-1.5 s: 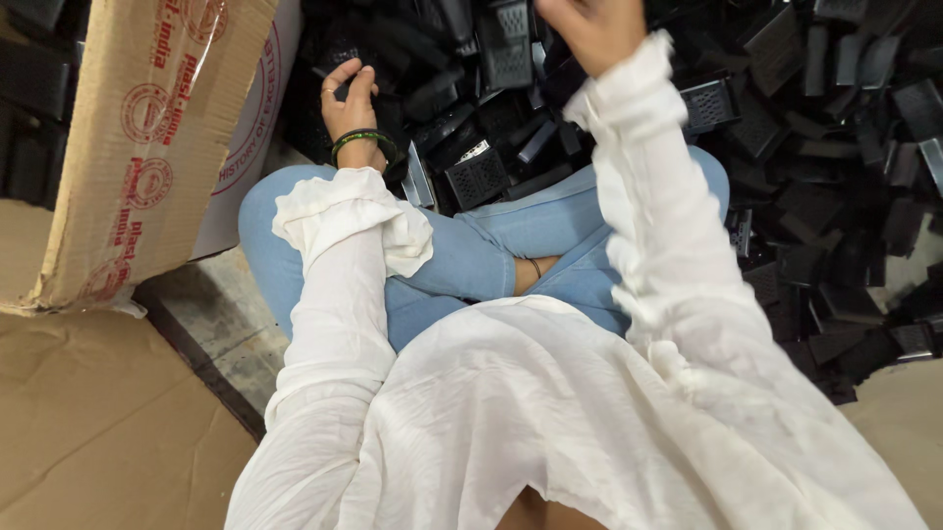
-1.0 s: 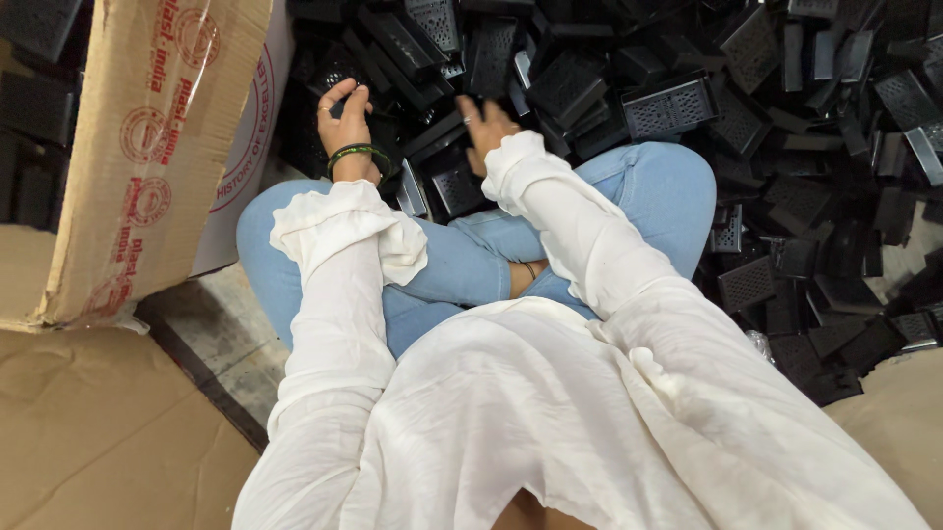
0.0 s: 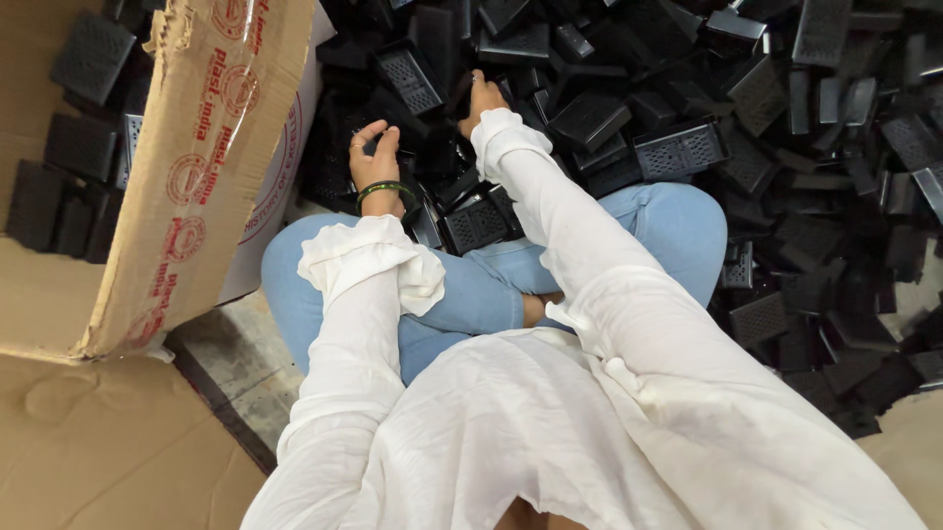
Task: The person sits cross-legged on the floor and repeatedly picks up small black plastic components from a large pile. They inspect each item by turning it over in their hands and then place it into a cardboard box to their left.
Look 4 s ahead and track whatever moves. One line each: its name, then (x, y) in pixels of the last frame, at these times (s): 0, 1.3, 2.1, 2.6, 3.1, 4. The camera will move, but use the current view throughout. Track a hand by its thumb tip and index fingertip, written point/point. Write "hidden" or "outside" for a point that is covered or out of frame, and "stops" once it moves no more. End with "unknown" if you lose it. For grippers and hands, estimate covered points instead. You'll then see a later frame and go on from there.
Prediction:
black plastic case half: (383, 140) (406, 148) (395, 133) (405, 173) hidden hidden
black perforated case half: (463, 97) (429, 160) (424, 162) (432, 197) hidden hidden
left hand: (396, 126)/(384, 119) (351, 120)/(409, 104) (409, 132)/(402, 100) (426, 155)/(405, 157) unknown
right hand: (455, 124)/(474, 55) (431, 188)/(438, 149) (444, 174)/(440, 142) (459, 195)/(450, 168) (577, 87)/(582, 50) (487, 192)/(499, 172)

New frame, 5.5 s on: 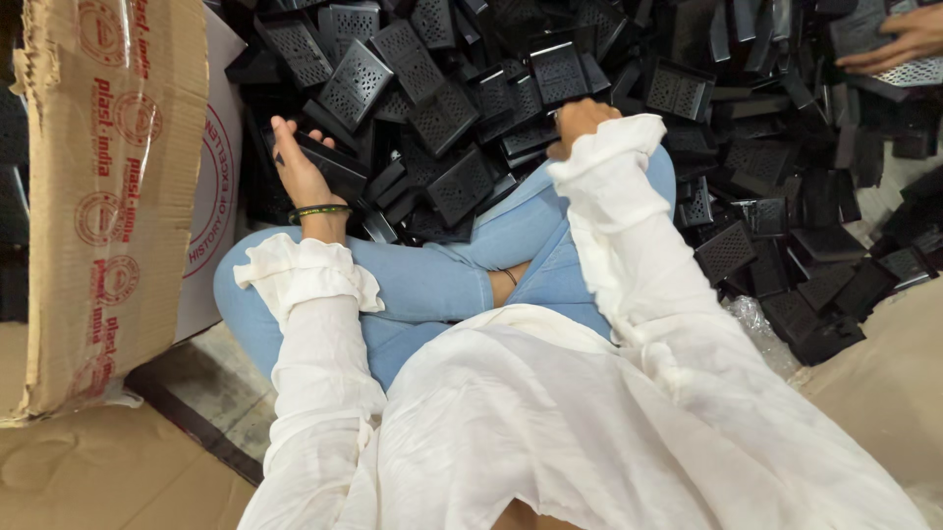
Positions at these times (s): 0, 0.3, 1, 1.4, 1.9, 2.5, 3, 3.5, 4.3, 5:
black plastic case half: (330, 166) (330, 168) (339, 165) (339, 168) (342, 167) (344, 168) (340, 165) (301, 165) (337, 161) (338, 159)
left hand: (269, 120)/(292, 122) (266, 120)/(290, 123) (277, 110)/(302, 112) (278, 112)/(304, 115) (281, 108)/(306, 112) (286, 107)/(308, 111) (281, 108)/(303, 110) (230, 112)/(255, 108) (273, 102)/(293, 101) (282, 106)/(300, 104)
right hand: (549, 152)/(550, 133) (532, 152)/(524, 121) (479, 56)/(471, 43) (517, 152)/(516, 124) (484, 104)/(480, 63) (457, 201)/(477, 143) (439, 196)/(450, 151) (430, 162)/(435, 140) (505, 88)/(486, 79) (479, 119)/(476, 108)

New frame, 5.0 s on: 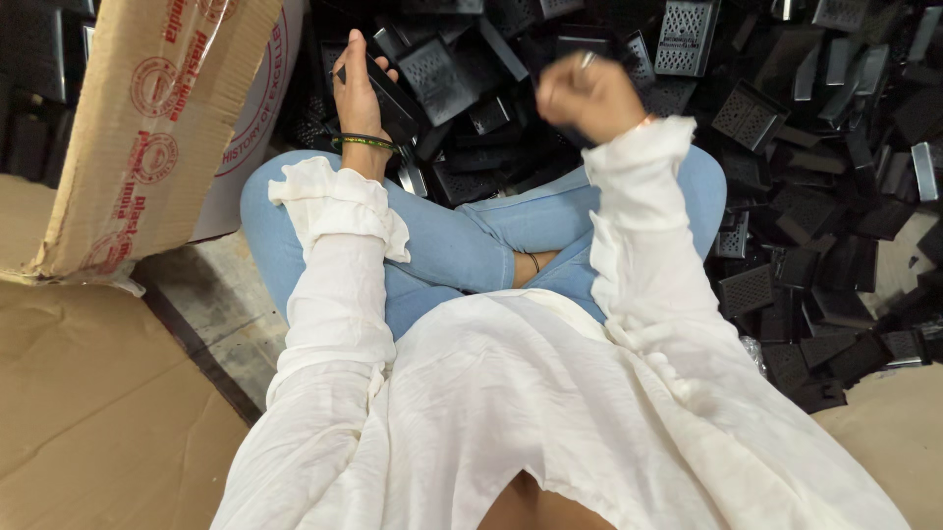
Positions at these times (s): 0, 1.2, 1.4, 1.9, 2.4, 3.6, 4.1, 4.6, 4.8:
black plastic case half: (389, 97) (396, 108) (397, 109) (397, 110) (404, 111) (406, 116) (410, 113) stops
left hand: (349, 24)/(364, 28) (357, 25)/(375, 28) (356, 28)/(371, 33) (360, 30)/(378, 38) (369, 31)/(385, 36) (373, 30)/(394, 36) (380, 34)/(393, 40) (391, 37)/(400, 42) (390, 37)/(399, 42)
right hand: (546, 93)/(545, 81) (566, 50)/(587, 22) (570, 50)/outside (518, 148)/(525, 132) (535, 136)/(547, 131) (501, 124)/(510, 109) (538, 101)/(539, 80) (559, 159)/(560, 151) (540, 193)/(546, 177)

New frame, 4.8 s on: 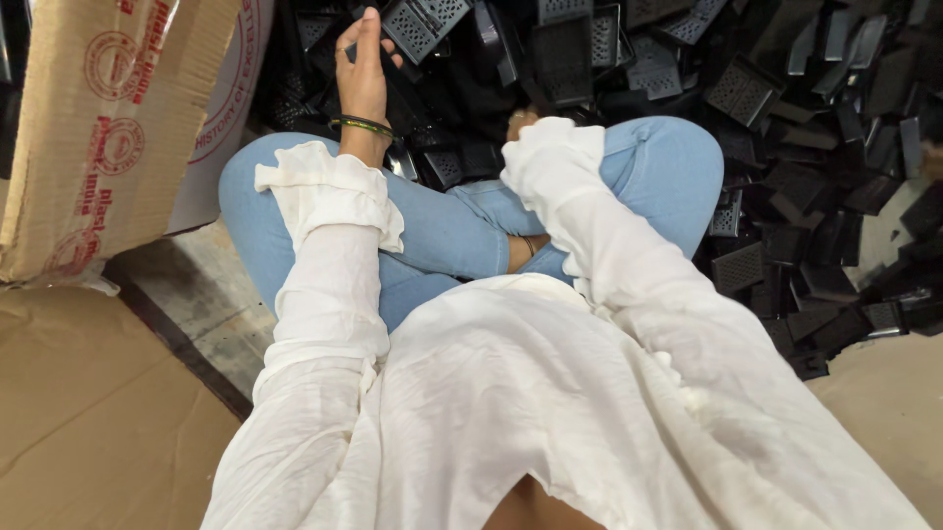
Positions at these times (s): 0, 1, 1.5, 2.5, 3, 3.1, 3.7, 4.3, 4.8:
black plastic case half: (398, 91) (371, 95) (330, 88) (355, 93) (364, 101) (371, 97) (383, 108) (391, 114) (394, 120)
left hand: (367, 6)/(377, 11) (332, 10)/(347, 26) (289, 13)/(309, 22) (326, 17)/(340, 26) (331, 27)/(345, 33) (340, 26)/(351, 31) (358, 46)/(366, 46) (370, 53)/(377, 53) (376, 56)/(383, 57)
right hand: (528, 173)/(534, 157) (614, 165)/(628, 146) unknown

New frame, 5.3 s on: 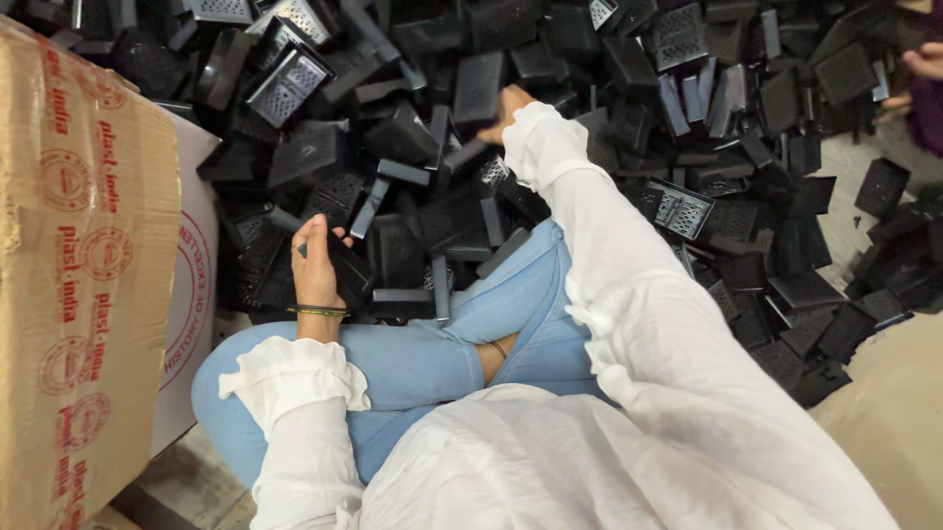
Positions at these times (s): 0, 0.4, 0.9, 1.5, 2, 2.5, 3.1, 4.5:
black plastic case half: (346, 268) (337, 270) (342, 263) (361, 273) (345, 232) (354, 223) (346, 221) hidden
black perforated case half: hidden hidden hidden (357, 241) (383, 213) (377, 225) (367, 232) hidden
left hand: (316, 221)/(323, 218) (305, 221)/(314, 221) (310, 217)/(317, 215) (317, 219)/(356, 205) (284, 221)/(319, 189) (287, 220)/(340, 186) (358, 217)/(342, 195) outside
right hand: (475, 135)/(484, 86) (452, 194)/(435, 138) (575, 121)/(588, 120) (387, 264)/(367, 243) (370, 260)/(376, 209) (369, 268)/(365, 222) (367, 277)/(362, 231) (399, 245)/(393, 225)

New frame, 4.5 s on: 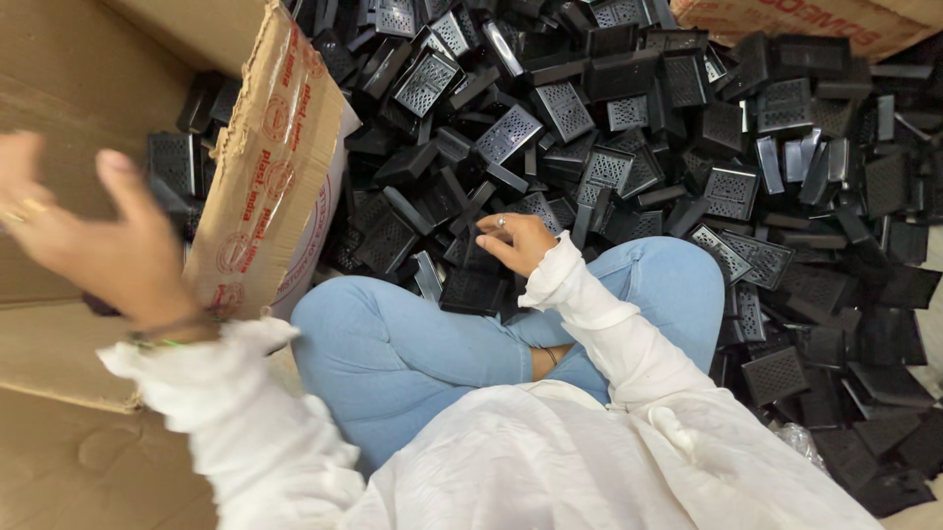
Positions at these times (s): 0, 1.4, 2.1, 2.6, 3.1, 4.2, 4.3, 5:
black plastic case half: hidden hidden hidden hidden hidden (432, 159) (398, 181) (429, 219)
black perforated case half: hidden hidden hidden hidden (612, 189) (578, 214) (580, 210) (453, 226)
left hand: (111, 168)/(49, 146) (395, 157)/(348, 157) (416, 158)/(354, 143) (422, 156)/(356, 136) (448, 149)/(440, 133) (453, 166)/(397, 126) (425, 182)/(383, 147) (391, 209)/(436, 182)
right hand: (482, 241)/(481, 223) (556, 68)/(547, 46) (551, 62)/(548, 63) (536, 91)/(545, 69) (533, 228)/(529, 211) (561, 240)/(592, 200) (562, 235)/(594, 197) (442, 261)/(453, 223)

